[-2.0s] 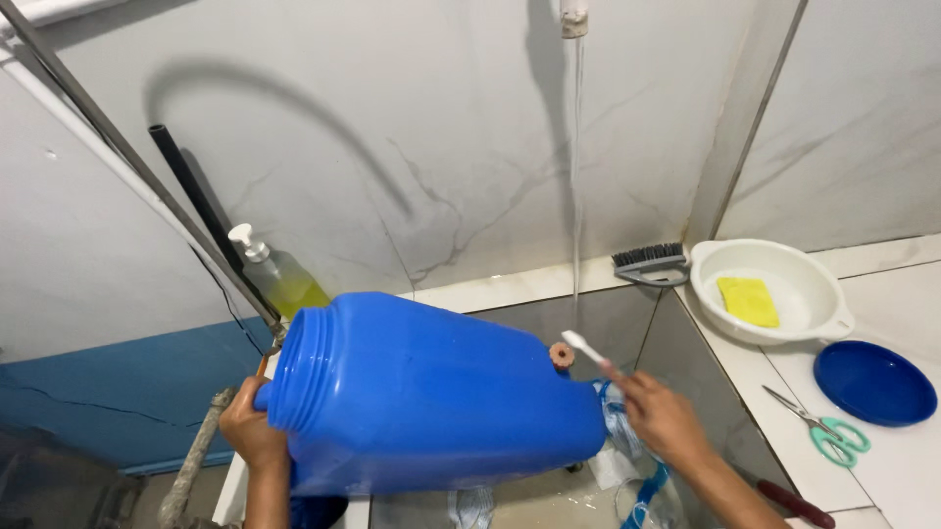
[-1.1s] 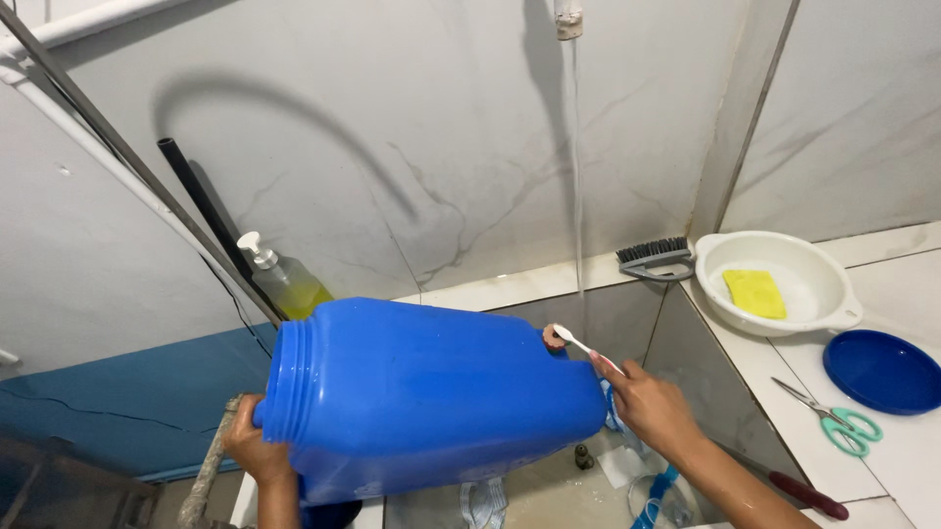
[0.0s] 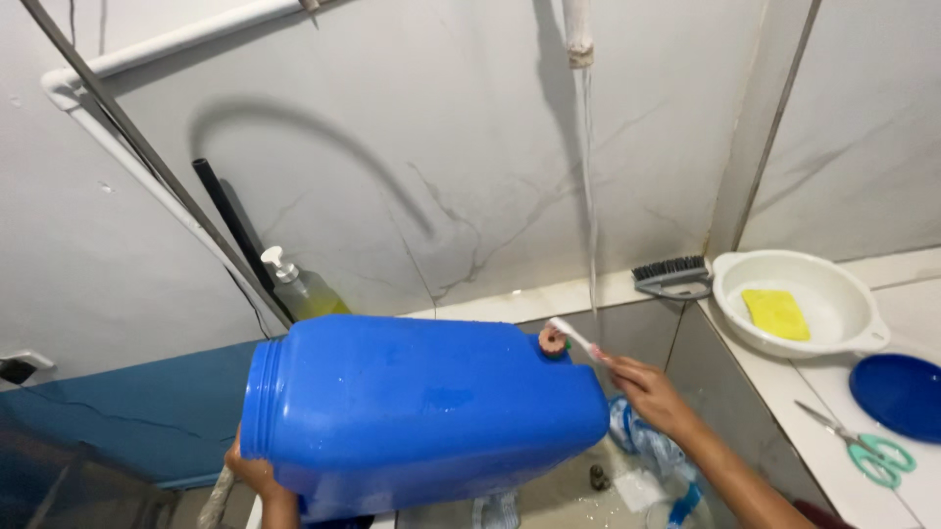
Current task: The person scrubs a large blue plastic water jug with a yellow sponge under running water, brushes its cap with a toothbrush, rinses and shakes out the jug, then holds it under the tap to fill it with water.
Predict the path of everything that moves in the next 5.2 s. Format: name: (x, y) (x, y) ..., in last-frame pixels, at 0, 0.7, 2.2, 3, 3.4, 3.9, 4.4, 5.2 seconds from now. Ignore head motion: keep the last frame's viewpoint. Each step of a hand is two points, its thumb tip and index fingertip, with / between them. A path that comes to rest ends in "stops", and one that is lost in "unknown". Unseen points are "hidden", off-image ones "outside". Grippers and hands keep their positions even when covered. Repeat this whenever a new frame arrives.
large blue plastic water jug: (426, 411) (590, 423) (523, 278) (619, 342) (616, 353) (611, 347) (591, 340) (604, 283)
red and white toothbrush: (591, 348) (845, 425) stops
orange valve lever: hidden (322, 445) (308, 442) (270, 429) (273, 429) (288, 432) (307, 455) (307, 455)
left hand: (266, 412)/(272, 410) (538, 376)/(518, 373) (298, 416)/(289, 418) (268, 414)/(259, 406) (284, 417)/(253, 413) (299, 423)/(268, 414) (341, 421)/(321, 414) (438, 363)/(434, 335)
right hand: (621, 381)/(599, 350) (686, 327)/(679, 322) (615, 224)/(602, 226) (606, 328)/(589, 328) (592, 360)/(577, 356) (591, 383)/(578, 376) (584, 381)/(574, 373) (614, 360)/(604, 350)

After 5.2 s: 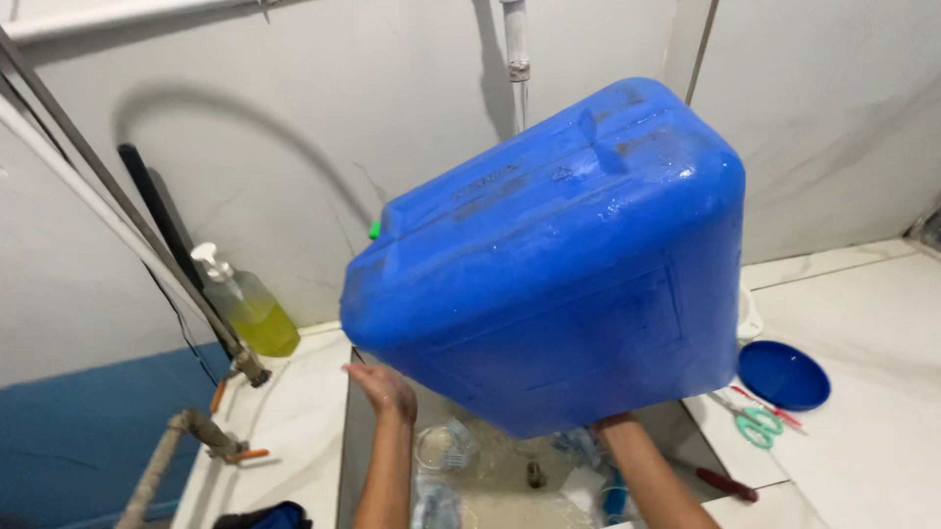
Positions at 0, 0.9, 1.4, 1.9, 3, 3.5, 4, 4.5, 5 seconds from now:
large blue plastic water jug: (551, 264) (517, 427) (840, 382) outside outside stops
red and white toothbrush: (765, 407) (765, 407) (765, 407) (765, 407) (765, 407) (760, 404) (756, 401) (634, 349) (612, 356)
round blue jug lid: (782, 375) (782, 375) hidden hidden (809, 388) (842, 384) (554, 304) (570, 330) (561, 376)
left hand: (393, 345)/(387, 321) (506, 376)/(507, 361) (931, 324)/outside outside (843, 441)/(849, 393) (832, 425)/(838, 424) (561, 336)/(568, 325) (567, 300)/(568, 306) (553, 380)/(556, 363)
right hand: (558, 341)/(548, 334) (525, 373)/(520, 321) outside/(926, 452) outside outside outside (776, 412)/(771, 410) (642, 363)/(642, 362) (616, 372)/(604, 358)

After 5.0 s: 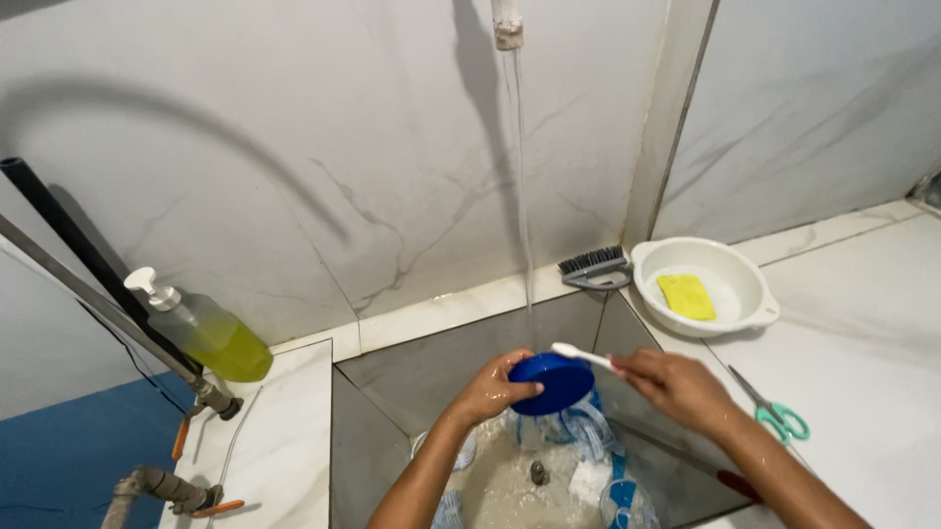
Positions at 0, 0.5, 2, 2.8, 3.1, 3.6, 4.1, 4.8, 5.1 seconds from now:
red and white toothbrush: (607, 361) (617, 374) (648, 366) (643, 383) (638, 381) (635, 379) (650, 384) (667, 356) (650, 384)
round blue jug lid: (551, 384) (535, 391) (600, 302) (619, 337) (618, 335) (604, 337) (578, 324) (600, 368) (599, 355)
left hand: (543, 389)/(545, 369) (518, 391)/(527, 361) (563, 312)/(570, 297) (543, 319)/(614, 306) (533, 314)/(599, 302) (552, 329)/(608, 314) (622, 362)/(579, 304) (578, 319)/(577, 304) (590, 305)/(588, 299)
right hand: (613, 379)/(598, 362) (625, 388)/(606, 365) (651, 385)/(648, 376) (657, 413)/(653, 381) (653, 415)/(649, 386) (649, 409)/(643, 386) (650, 396)/(645, 381) (667, 368)/(661, 340) (672, 413)/(651, 369)

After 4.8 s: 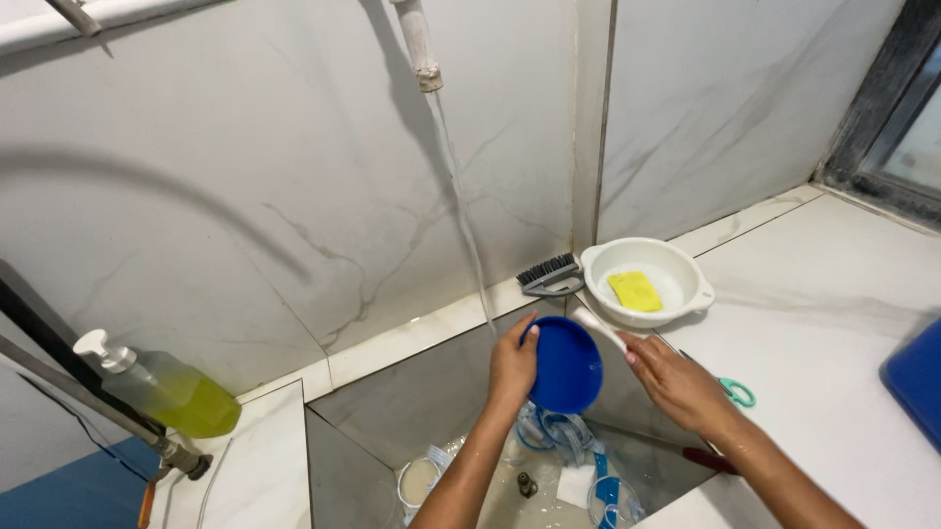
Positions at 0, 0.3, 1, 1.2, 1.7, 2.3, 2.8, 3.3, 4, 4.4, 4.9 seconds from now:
red and white toothbrush: (622, 345) (612, 375) (708, 396) outside outside outside outside hidden hidden hidden hidden
round blue jug lid: (562, 364) (557, 351) (510, 333) (500, 360) (772, 363) (850, 443) (889, 471) stops
left hand: (538, 323)/(536, 309) (546, 308)/(545, 302) (493, 311)/(494, 312) (498, 329)/(500, 319) (762, 345)/(750, 324) (864, 440)/(813, 424) outside/(836, 519) outside unknown
right hand: (623, 357)/(615, 332) (635, 399)/(612, 361) (724, 414)/(713, 402) outside outside outside (895, 500)/(862, 467) outside outside outside outside

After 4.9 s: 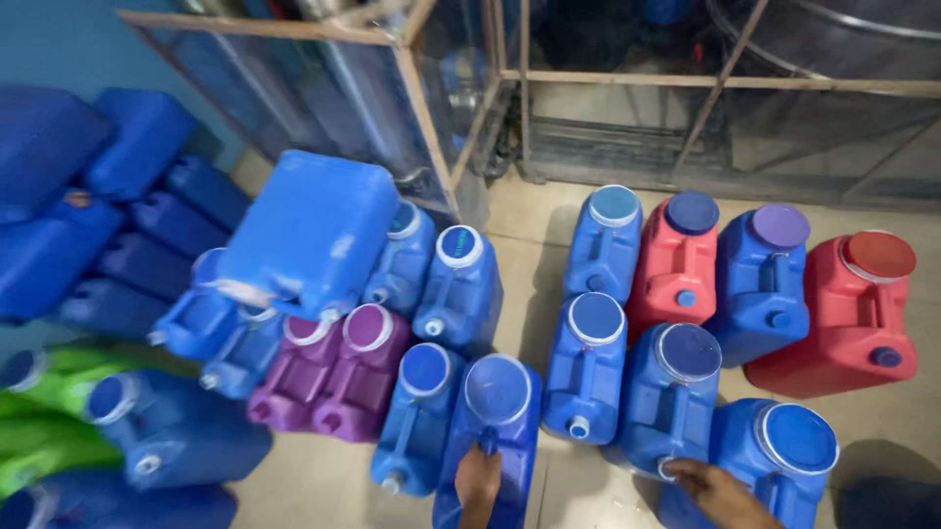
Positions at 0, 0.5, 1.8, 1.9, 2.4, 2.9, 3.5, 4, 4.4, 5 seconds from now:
dark blue capped water jug: (488, 445) (637, 432) hidden hidden hidden hidden hidden hidden hidden hidden
left hand: (496, 451)/(482, 445) (643, 520)/(626, 482) unknown
right hand: (671, 476)/(658, 462) outside unknown

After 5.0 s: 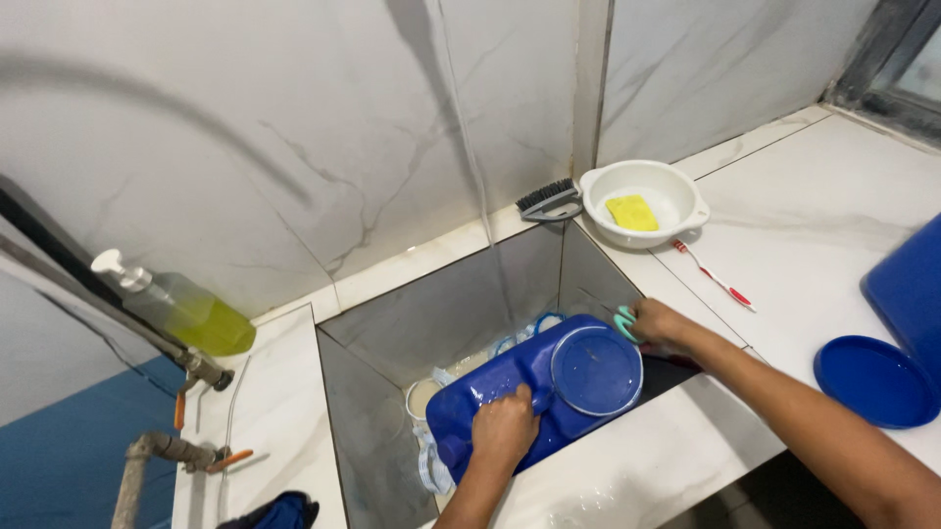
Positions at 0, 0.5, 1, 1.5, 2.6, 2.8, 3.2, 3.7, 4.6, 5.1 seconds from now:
mint-handled scissors: (623, 320) (588, 273) (506, 263) (559, 305) (688, 281) (706, 277) (706, 277) (706, 277) (706, 277) hidden
dark blue capped water jug: (532, 397) (488, 382) (482, 376) (474, 378) (520, 357) (546, 349) (532, 344) (501, 349) (523, 342) (538, 343)
whitish plastic cap seal strip: hidden (562, 291) (504, 305) hidden hidden hidden hidden hidden hidden hidden
left hand: (536, 408)/(521, 404) (474, 372)/(462, 369) (436, 365)/(425, 360) (411, 360)/(417, 373) (526, 341)/(516, 347) (566, 338)/(548, 334) (539, 329)/(525, 314) (487, 323)/(460, 317) (526, 299)/(506, 303) (536, 315)/(516, 308)
right hand: (621, 328)/(619, 326) (571, 271)/(570, 269) (497, 281)/(495, 271) (552, 320)/(543, 296) (686, 280)/(690, 283) (580, 251)/(600, 231) (549, 309)/(524, 257) (480, 218)/(484, 228) (490, 255)/(508, 217) (584, 313)/(539, 292)

